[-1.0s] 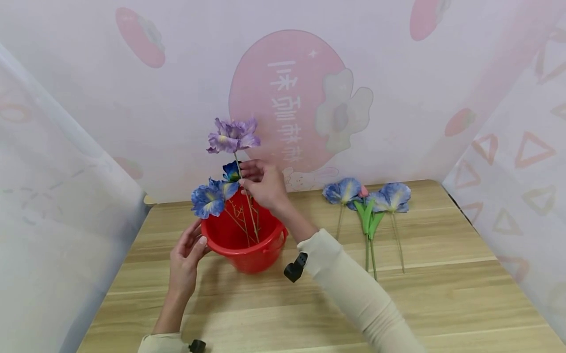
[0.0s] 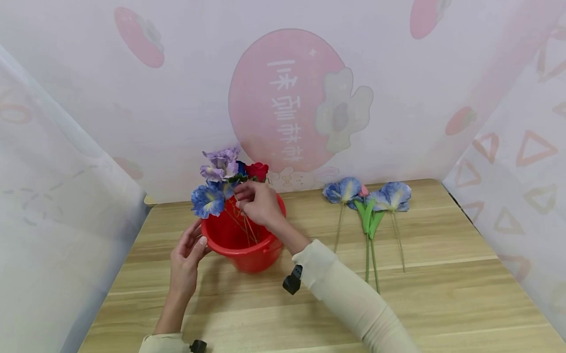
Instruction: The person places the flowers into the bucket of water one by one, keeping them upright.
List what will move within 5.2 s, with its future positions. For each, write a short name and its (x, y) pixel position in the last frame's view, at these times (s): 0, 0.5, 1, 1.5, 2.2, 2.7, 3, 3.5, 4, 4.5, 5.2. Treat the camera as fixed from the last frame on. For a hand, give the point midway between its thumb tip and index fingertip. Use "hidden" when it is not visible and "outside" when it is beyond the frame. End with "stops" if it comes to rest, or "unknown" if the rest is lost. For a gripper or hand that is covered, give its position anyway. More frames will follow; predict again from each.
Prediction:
right hand: (227, 198) (226, 203) (229, 202) (226, 204) (231, 201) (248, 198) (263, 195) (298, 199) (327, 204) (332, 209) (330, 212)

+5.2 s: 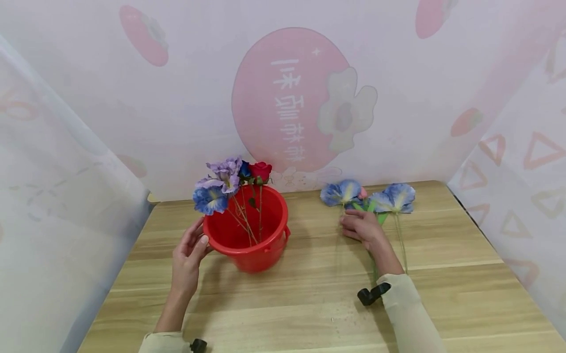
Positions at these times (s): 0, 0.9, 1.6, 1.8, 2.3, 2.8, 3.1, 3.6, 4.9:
blue iris flower: (342, 198) (340, 177) (327, 156) (316, 142) (288, 126) (279, 119) (273, 115) (259, 139) (252, 159)
right hand: (333, 213) (329, 203) (313, 186) (302, 175) (276, 162) (266, 155) (260, 152) (248, 172) (245, 190)

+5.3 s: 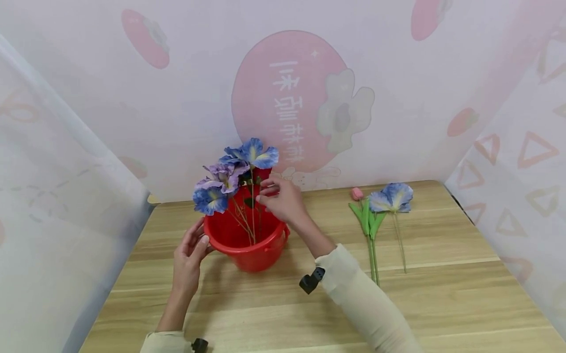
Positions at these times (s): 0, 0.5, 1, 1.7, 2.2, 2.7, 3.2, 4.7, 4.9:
blue iris flower: (393, 203) (393, 203) (393, 203) (393, 203) (393, 203) (393, 203) (390, 200) (386, 184) (380, 182)
right hand: (249, 191) (266, 191) (300, 198) (353, 201) (379, 205) (386, 211) (388, 217) (379, 209) (376, 208)

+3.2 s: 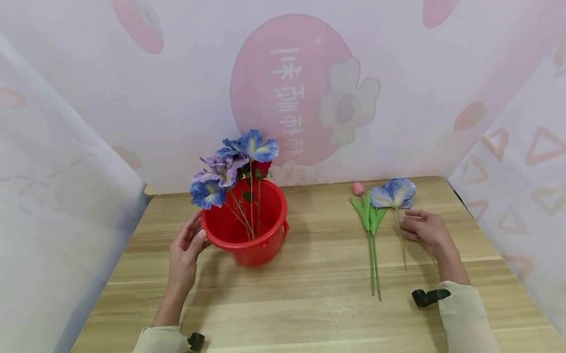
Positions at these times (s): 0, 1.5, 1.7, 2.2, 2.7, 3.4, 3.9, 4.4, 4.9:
blue iris flower: (395, 199) (392, 182) (387, 180) (370, 169) (338, 150) (296, 131) (252, 126) (232, 136) (226, 150)
right hand: (390, 214) (381, 206) (378, 205) (362, 197) (332, 181) (285, 167) (253, 162) (235, 166) (230, 176)

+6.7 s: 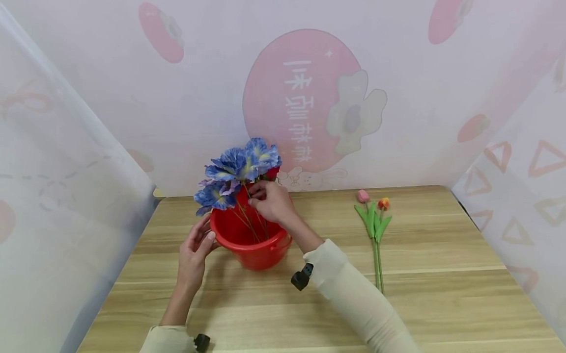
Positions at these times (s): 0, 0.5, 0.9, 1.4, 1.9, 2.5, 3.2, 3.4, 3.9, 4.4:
right hand: (240, 197) (251, 194) (274, 190) (322, 193) (358, 202) (371, 216) (370, 231) (367, 231) (368, 232) (375, 225)

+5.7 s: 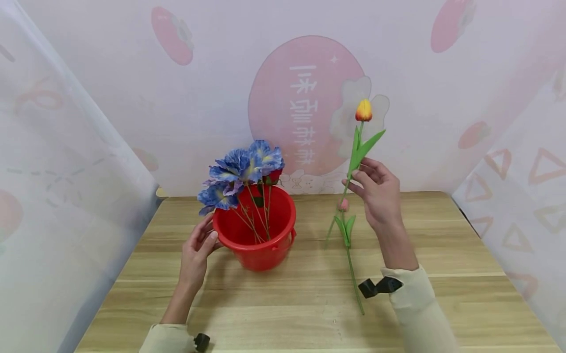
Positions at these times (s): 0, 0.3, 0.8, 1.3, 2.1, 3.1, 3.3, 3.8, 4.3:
orange-yellow tulip: (354, 164) (336, 157) (312, 151) (294, 161) (285, 181) (281, 192) stops
right hand: (342, 166) (325, 159) (302, 151) (285, 164) (276, 184) (307, 190) (322, 192) (341, 202) (347, 213)

